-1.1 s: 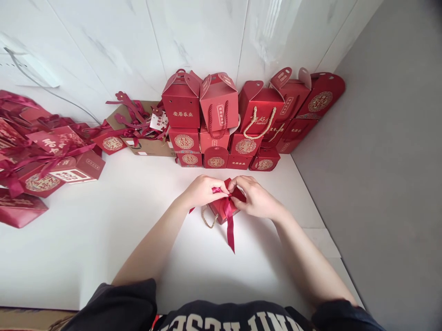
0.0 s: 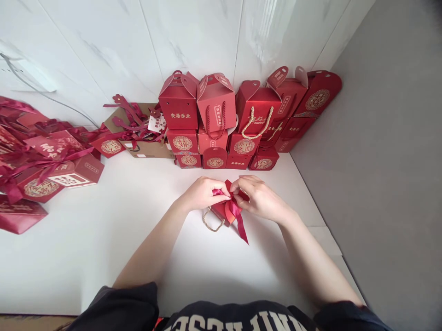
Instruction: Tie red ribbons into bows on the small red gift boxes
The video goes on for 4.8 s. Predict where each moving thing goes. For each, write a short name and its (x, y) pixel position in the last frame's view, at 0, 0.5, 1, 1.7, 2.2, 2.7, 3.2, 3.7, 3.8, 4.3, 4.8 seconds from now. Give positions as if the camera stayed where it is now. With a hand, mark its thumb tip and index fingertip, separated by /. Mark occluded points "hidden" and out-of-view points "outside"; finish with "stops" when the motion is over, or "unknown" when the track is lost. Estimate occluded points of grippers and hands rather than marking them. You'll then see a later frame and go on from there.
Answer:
red satin ribbon: (231, 200) (229, 200) (229, 199) (230, 201) (230, 202) (230, 203) (229, 202) (229, 199) (230, 199) (239, 195) (231, 201)
right hand: (241, 195)/(233, 195) (238, 197)/(228, 192) (236, 196)/(228, 195) (240, 200)/(229, 194) (241, 201)/(230, 195) (243, 206)/(232, 199) (240, 200)/(232, 195) (247, 193)/(236, 188) (249, 190)/(237, 187) (271, 182)/(262, 175) (236, 188)/(238, 193)

